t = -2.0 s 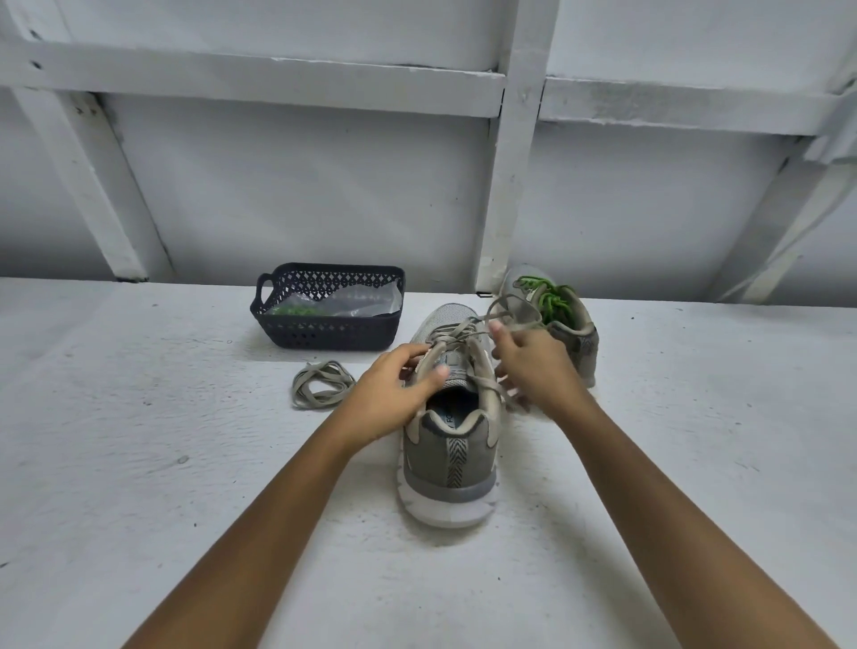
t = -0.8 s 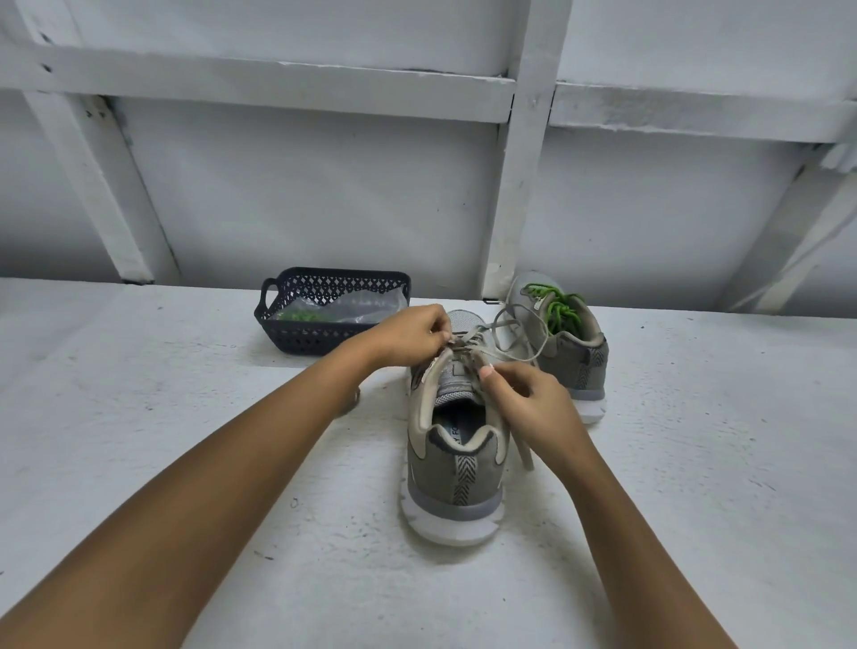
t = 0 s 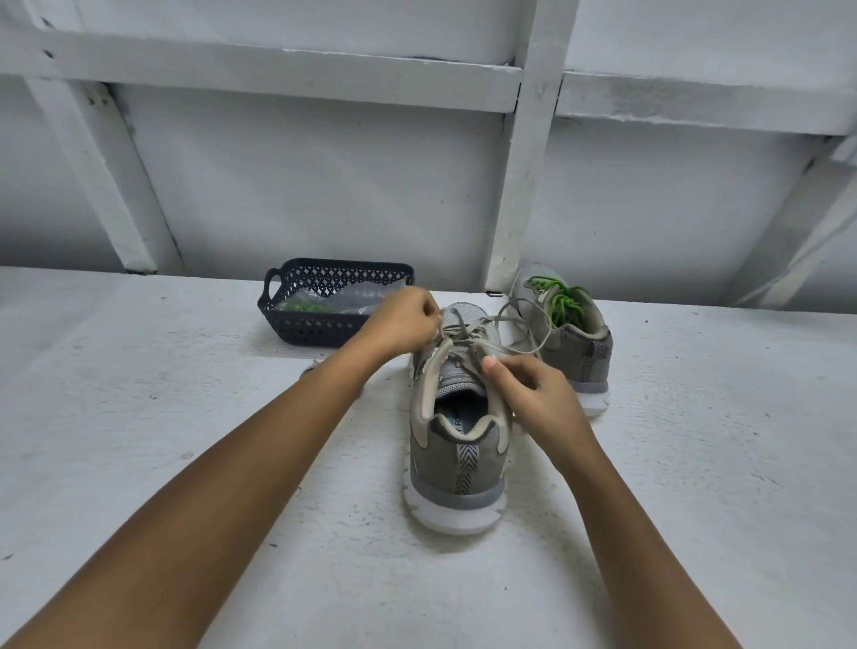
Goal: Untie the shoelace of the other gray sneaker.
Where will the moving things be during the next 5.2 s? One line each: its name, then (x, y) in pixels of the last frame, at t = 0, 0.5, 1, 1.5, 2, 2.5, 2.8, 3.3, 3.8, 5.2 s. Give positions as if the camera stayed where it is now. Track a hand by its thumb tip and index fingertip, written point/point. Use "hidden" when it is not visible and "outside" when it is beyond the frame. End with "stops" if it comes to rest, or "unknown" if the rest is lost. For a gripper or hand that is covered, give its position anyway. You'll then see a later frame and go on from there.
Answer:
gray shoelace: (477, 332) (477, 332) (477, 332) (475, 331) (476, 331) (472, 333) (473, 332) (472, 333) (475, 332) (459, 333)
left hand: (436, 313)/(434, 324) (442, 326)/(436, 342) (437, 332)/(439, 343) (440, 324)/(440, 347) (423, 328)/(443, 331) (397, 291)/(426, 299) (423, 305)/(423, 304) (423, 305)/(427, 307) (446, 331)/(442, 330) (433, 323)/(430, 322)
right hand: (487, 356)/(483, 363) (487, 356)/(483, 365) (487, 356)/(482, 365) (489, 356)/(483, 366) (488, 355)/(482, 364) (489, 356)/(484, 365) (489, 355)/(485, 366) (490, 355)/(484, 366) (491, 356)/(484, 367) (490, 315)/(487, 309)

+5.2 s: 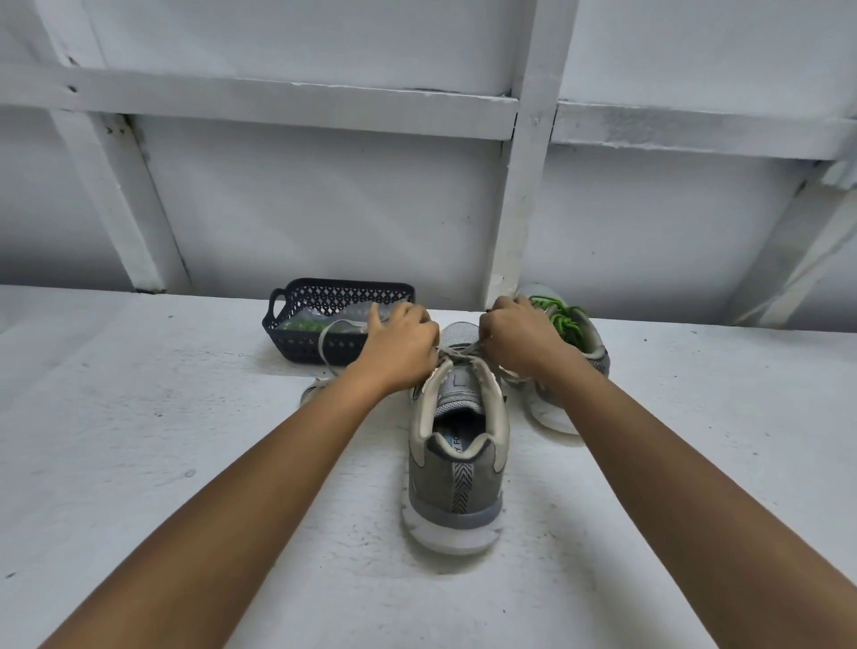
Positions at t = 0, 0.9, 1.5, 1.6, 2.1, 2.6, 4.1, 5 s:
gray shoelace: (459, 352) (472, 364) (471, 362) stops
left hand: (433, 342)/(430, 340) (447, 410)/(439, 360) (443, 403)/(441, 361) stops
right hand: (490, 334)/(486, 328) (484, 345)/(476, 356) (482, 349)/(483, 363) (490, 341)/(485, 349) (504, 324)/(500, 339) (508, 303)/(503, 324) (512, 306)/(504, 323) (480, 343)/(487, 359)

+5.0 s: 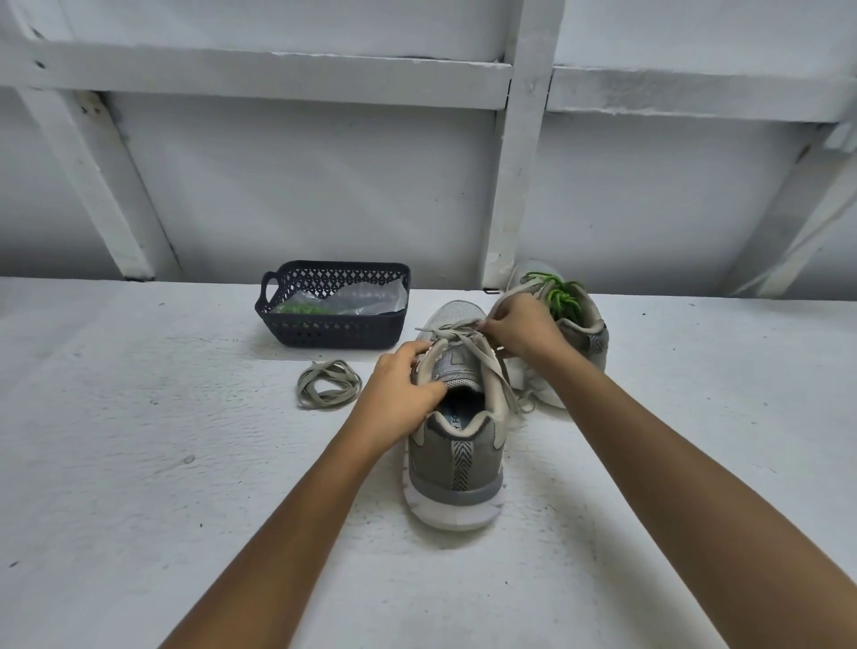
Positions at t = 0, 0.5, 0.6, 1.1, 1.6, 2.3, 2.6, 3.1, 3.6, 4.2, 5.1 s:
left hand: (439, 383)/(434, 341) (442, 375)/(435, 343) (448, 349)/(439, 347) (437, 333)/(441, 333) (434, 306)/(433, 313) (433, 301)/(434, 306) (439, 331)/(427, 344) (444, 320)/(429, 343) (441, 317)/(430, 334) (431, 296)/(432, 300) (423, 303)/(423, 295)
right hand: (477, 321)/(485, 337) (504, 294)/(518, 323) (493, 316)/(504, 347) (497, 357)/(500, 361) (475, 353)/(488, 350) (485, 356)/(479, 365) stops

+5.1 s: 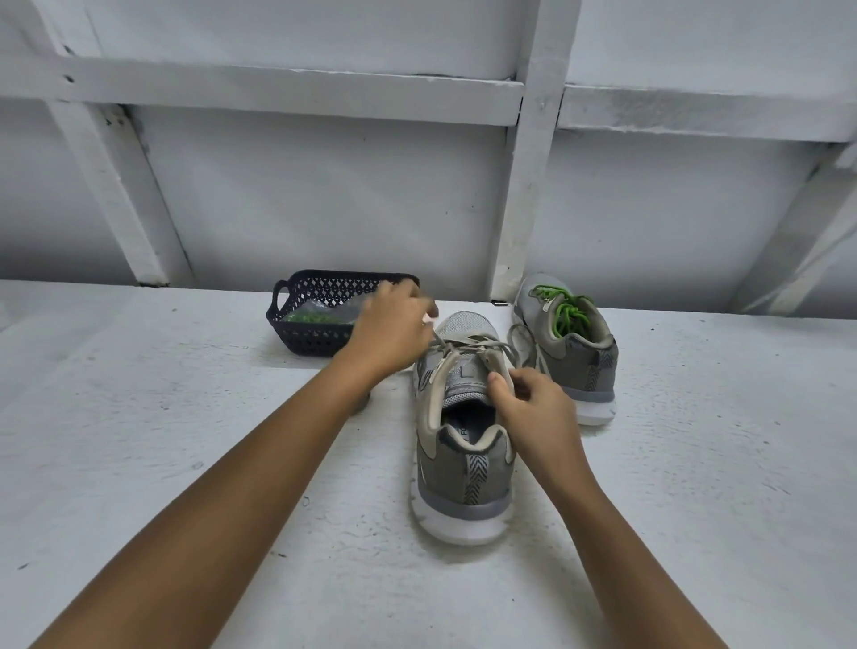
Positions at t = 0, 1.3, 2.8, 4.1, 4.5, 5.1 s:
gray shoelace: (466, 344) (467, 345) (468, 344) (477, 337) (474, 339) (484, 337)
left hand: (432, 314)/(433, 307) (448, 338)/(448, 332) (450, 386)/(451, 347) stops
right hand: (494, 373)/(490, 381) (493, 370)/(487, 381) (493, 333)/(484, 333) (516, 297)/(513, 309) (496, 309)/(504, 327) (518, 287)/(508, 308)

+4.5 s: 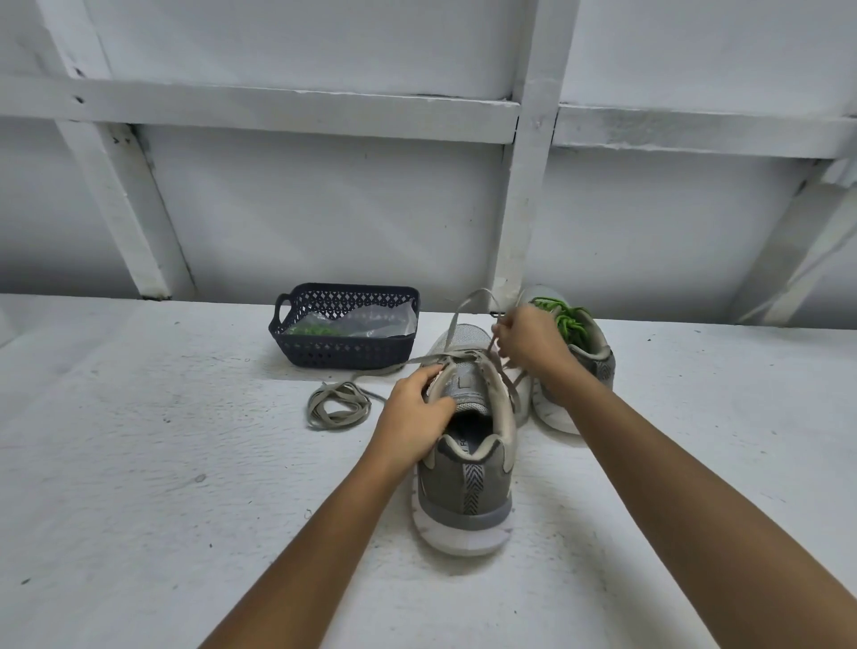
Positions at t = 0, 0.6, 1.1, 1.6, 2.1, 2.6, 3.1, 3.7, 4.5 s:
left hand: (448, 398)/(450, 363) (447, 398)/(454, 363) (446, 399)/(455, 365) (445, 398)/(452, 363) (447, 398)/(454, 365) (446, 397)/(453, 363) (445, 398)/(454, 365) (444, 396)/(453, 365) (435, 338)/(435, 345)
right hand: (495, 321)/(503, 339) (517, 299)/(506, 320) (525, 294)/(519, 307) (482, 340)/(490, 354) (492, 346)/(491, 357) (533, 294)/(527, 305) (493, 333)/(497, 352) (487, 343)/(491, 344) (482, 363)/(493, 368)

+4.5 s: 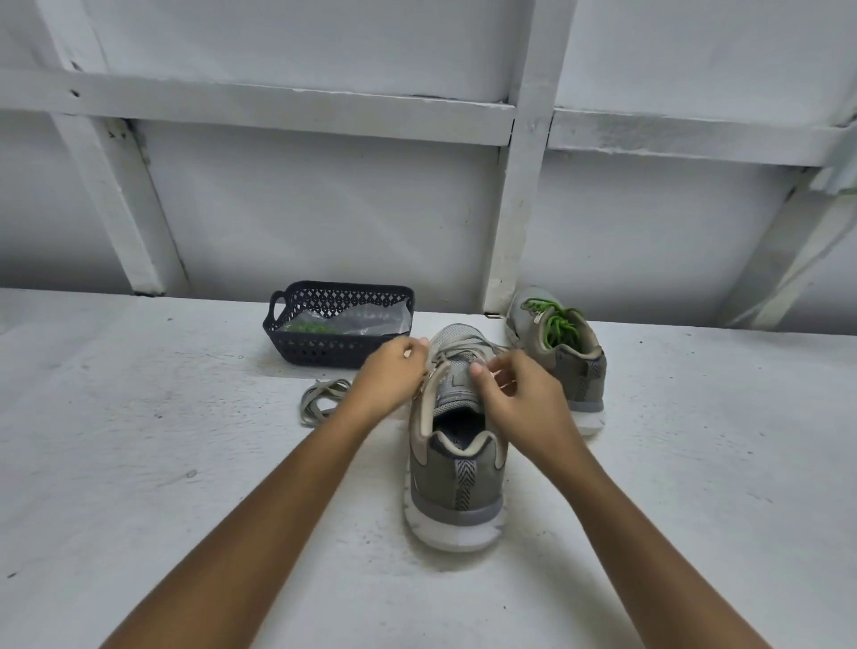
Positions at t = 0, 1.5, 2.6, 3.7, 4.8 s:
left hand: (429, 337)/(428, 344) (420, 290)/(412, 287) (429, 322)/(433, 325) (444, 324)/(426, 356) (431, 303)/(427, 331)
right hand: (475, 361)/(486, 367) (484, 375)/(481, 358) stops

